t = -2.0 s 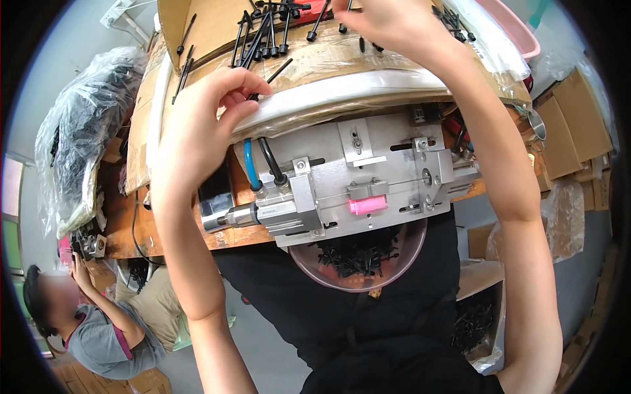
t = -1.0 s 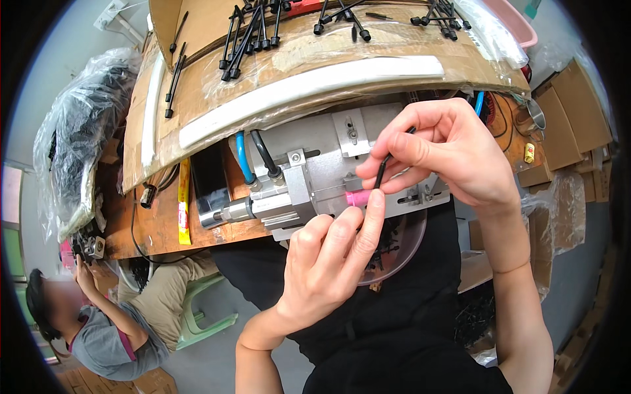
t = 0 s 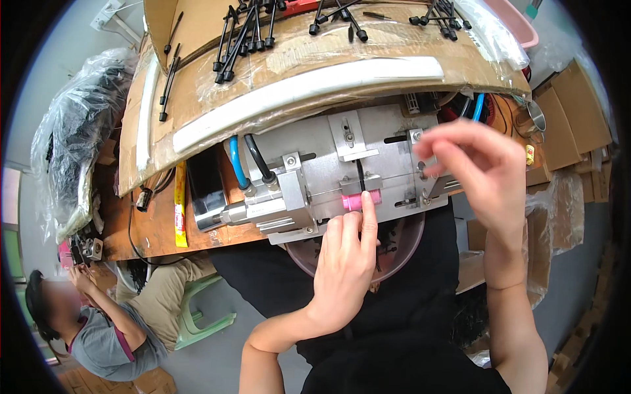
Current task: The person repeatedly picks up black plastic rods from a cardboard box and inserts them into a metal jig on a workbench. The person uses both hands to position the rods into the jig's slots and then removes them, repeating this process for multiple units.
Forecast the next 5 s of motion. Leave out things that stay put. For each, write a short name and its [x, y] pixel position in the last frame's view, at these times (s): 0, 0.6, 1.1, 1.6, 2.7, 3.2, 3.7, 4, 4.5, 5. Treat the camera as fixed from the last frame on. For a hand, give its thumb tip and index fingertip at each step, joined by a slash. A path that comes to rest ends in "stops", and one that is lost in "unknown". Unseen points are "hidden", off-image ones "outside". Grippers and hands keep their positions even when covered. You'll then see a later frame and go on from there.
black plastic rod: hidden [293, 44] [332, 143] [359, 179] [304, 255] [312, 227] [332, 215] [392, 203] [394, 222] [401, 272]
small black brush tip: hidden hidden hidden hidden hidden hidden [407, 166] [407, 180] [407, 202] [409, 245]
left hand: [364, 236]/[371, 189] [278, 73]/[287, 59] [326, 219]/[337, 167] [357, 243]/[363, 194] [314, 258]/[321, 246] [320, 245]/[313, 228] [349, 253]/[341, 221] [376, 265]/[389, 217] [378, 285]/[396, 234] [398, 316]/[403, 260]
right hand: [435, 139]/[426, 132] [366, 35]/[368, 33] outside [456, 157]/[459, 122] [364, 193]/[356, 167] [357, 187]/[357, 173] [406, 163]/[402, 156] [415, 157]/[395, 165] [414, 181]/[401, 187] [406, 226]/[398, 222]

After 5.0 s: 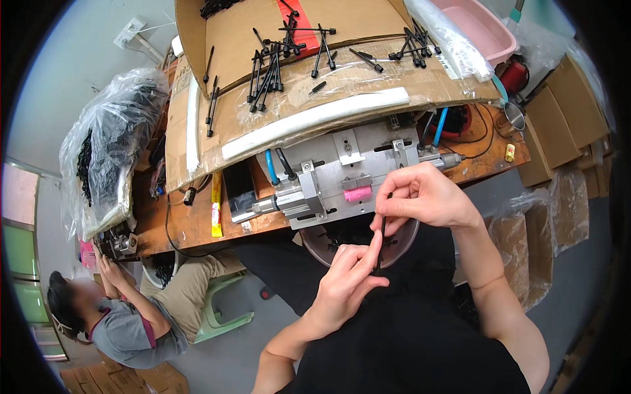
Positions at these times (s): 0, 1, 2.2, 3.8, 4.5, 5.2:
black plastic rod: [382, 238] [358, 180] hidden hidden hidden hidden
black plastic rod: hidden hidden [276, 78] [358, 179] hidden hidden
black plastic rod: hidden hidden [334, 33] [460, 95] [364, 183] [353, 194]
left hand: [385, 278]/[381, 229] [371, 222]/[360, 184] [270, 93]/[263, 80] [367, 223]/[362, 188] [351, 243]/[339, 201] [297, 174]/[297, 144]
right hand: [381, 205]/[376, 203] [428, 163]/[413, 157] [359, 31]/[361, 26] [481, 138]/[475, 118] [370, 225]/[366, 191] [362, 154]/[354, 141]

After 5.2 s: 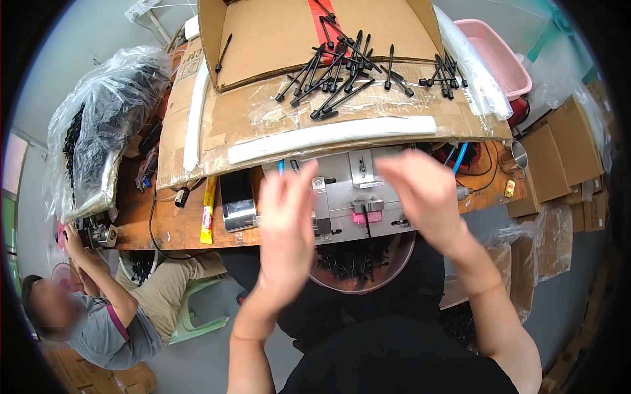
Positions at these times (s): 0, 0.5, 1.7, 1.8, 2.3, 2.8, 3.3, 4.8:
black plastic rod: hidden hidden [307, 28] [302, 10] [374, 190] [380, 219] [394, 245] hidden
small black brush tip: hidden hidden [400, 119] [407, 120] [389, 163] [391, 199] [410, 213] hidden
left hand: [309, 193]/[315, 161] [273, 109]/[274, 97] [313, 34]/[308, 11] [310, 16]/outside [369, 232]/[374, 200] [366, 257]/[378, 229] [379, 298]/[386, 252] [268, 110]/[272, 100]
right hand: [381, 180]/[376, 165] [331, 122]/[327, 119] [407, 110]/[396, 113] [408, 113]/[398, 113] [400, 152]/[386, 153] [397, 188]/[389, 189] [400, 223]/[395, 223] [402, 58]/[402, 50]

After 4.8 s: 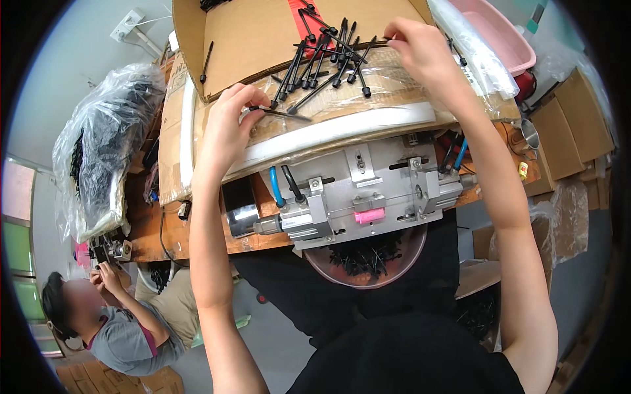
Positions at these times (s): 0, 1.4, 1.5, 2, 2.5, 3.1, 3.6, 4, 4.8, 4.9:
black plastic rod: [279, 113] [277, 118] [277, 118] [277, 118] [277, 118] [277, 118] [274, 123] [283, 125] [369, 197] [370, 198]
black plastic rod: hidden [412, 35] [410, 80] [396, 190] [378, 205] [371, 199] hidden hidden hidden hidden
black plastic rod: hidden [309, 98] [309, 98] [309, 98] [309, 98] [309, 98] [296, 110] [310, 76] [471, 128] [483, 129]
small black brush tip: [388, 38] [477, 104] [469, 113] [411, 159] hidden hidden hidden hidden hidden hidden
left hand: [260, 114]/[262, 103] [411, 64]/[410, 50] [398, 118]/[408, 94] [380, 238]/[394, 203] [377, 260]/[381, 221] [371, 250]/[373, 210] [247, 138]/[252, 135] [251, 151]/[255, 139] [367, 247]/[372, 210] [366, 249]/[371, 209]
right hand: [394, 43]/[392, 35] [480, 104]/[479, 95] [469, 112]/[466, 103] [408, 161]/[403, 157] [404, 185]/[395, 172] [432, 172]/[422, 169] [304, 106]/[299, 102] [319, 82]/[310, 72] [495, 166]/[484, 145] [492, 171]/[487, 151]

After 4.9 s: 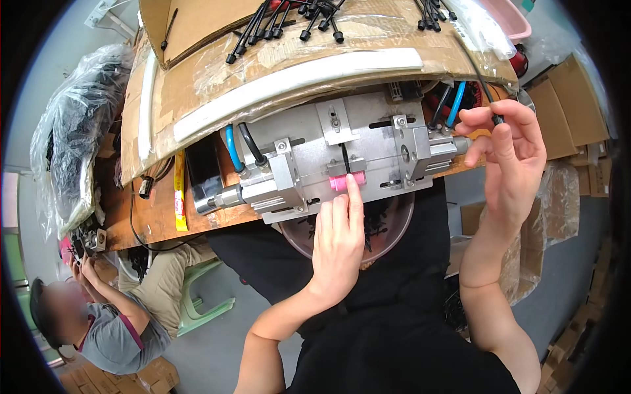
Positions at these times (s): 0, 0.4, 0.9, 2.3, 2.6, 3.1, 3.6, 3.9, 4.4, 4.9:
black plastic rod: [346, 164] [352, 183] hidden hidden hidden hidden hidden hidden hidden hidden
black plastic rod: [480, 77] [373, 178] [348, 171] hidden hidden hidden hidden hidden hidden hidden
black plastic rod: [247, 31] [247, 31] [247, 31] [348, 167] hidden hidden hidden hidden hidden hidden
black plastic rod: hidden hidden hidden [385, 167] [349, 174] hidden hidden hidden hidden hidden
black plastic rod: hidden hidden hidden [245, 40] [245, 40] [249, 32] [218, 58] [210, 52] [191, 70] [280, 108]
left hand: [344, 222]/[347, 176] [347, 228]/[334, 184] [297, 202]/[281, 153] [347, 225]/[342, 178] [335, 240]/[324, 190] [218, 60]/[218, 50] [208, 80]/[207, 67] [216, 79]/[219, 64] [194, 107]/[189, 93] [290, 162]/[269, 108]
right hand: [495, 124]/[486, 101] [371, 220]/[373, 180] [359, 212]/[350, 172] [381, 210]/[385, 170] [357, 217]/[350, 180] [307, 5]/[302, 3] [286, 21]/[284, 14] [234, 35]/[241, 26] [243, 17]/[242, 14] [308, 15]/outside

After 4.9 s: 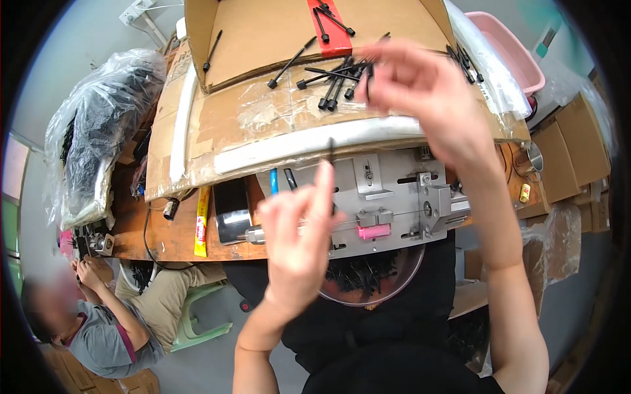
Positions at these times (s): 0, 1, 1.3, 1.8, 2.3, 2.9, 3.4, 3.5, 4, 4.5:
black plastic rod: [331, 163] [385, 239] [393, 256] [376, 215] [375, 241] hidden hidden hidden hidden hidden
black plastic rod: hidden hidden hidden hidden hidden [319, 95] [328, 111] [323, 111] [366, 217] [374, 213]
black plastic rod: hidden hidden hidden hidden [398, 76] [447, 50] [459, 68] [458, 72] [511, 118] [505, 159]
small black brush tip: [369, 84] [399, 203] [398, 228] hidden hidden hidden hidden hidden hidden hidden
left hand: [328, 210]/[323, 162] [366, 287]/[380, 251] [377, 302]/[389, 267] [373, 264]/[380, 227] [309, 123]/[324, 105] [308, 100]/[315, 84] [331, 122]/[320, 106] [331, 119]/[316, 104] [360, 267]/[371, 233] [366, 266]/[376, 224]
right hand: [370, 78]/[355, 56] [398, 210]/[386, 204] [398, 233]/[385, 225] [449, 205]/[434, 201] [401, 104]/[402, 94] [461, 72]/[450, 63] [464, 82]/[456, 73] [466, 78]/[458, 68] [516, 153]/[513, 131] [494, 200]/[501, 182]

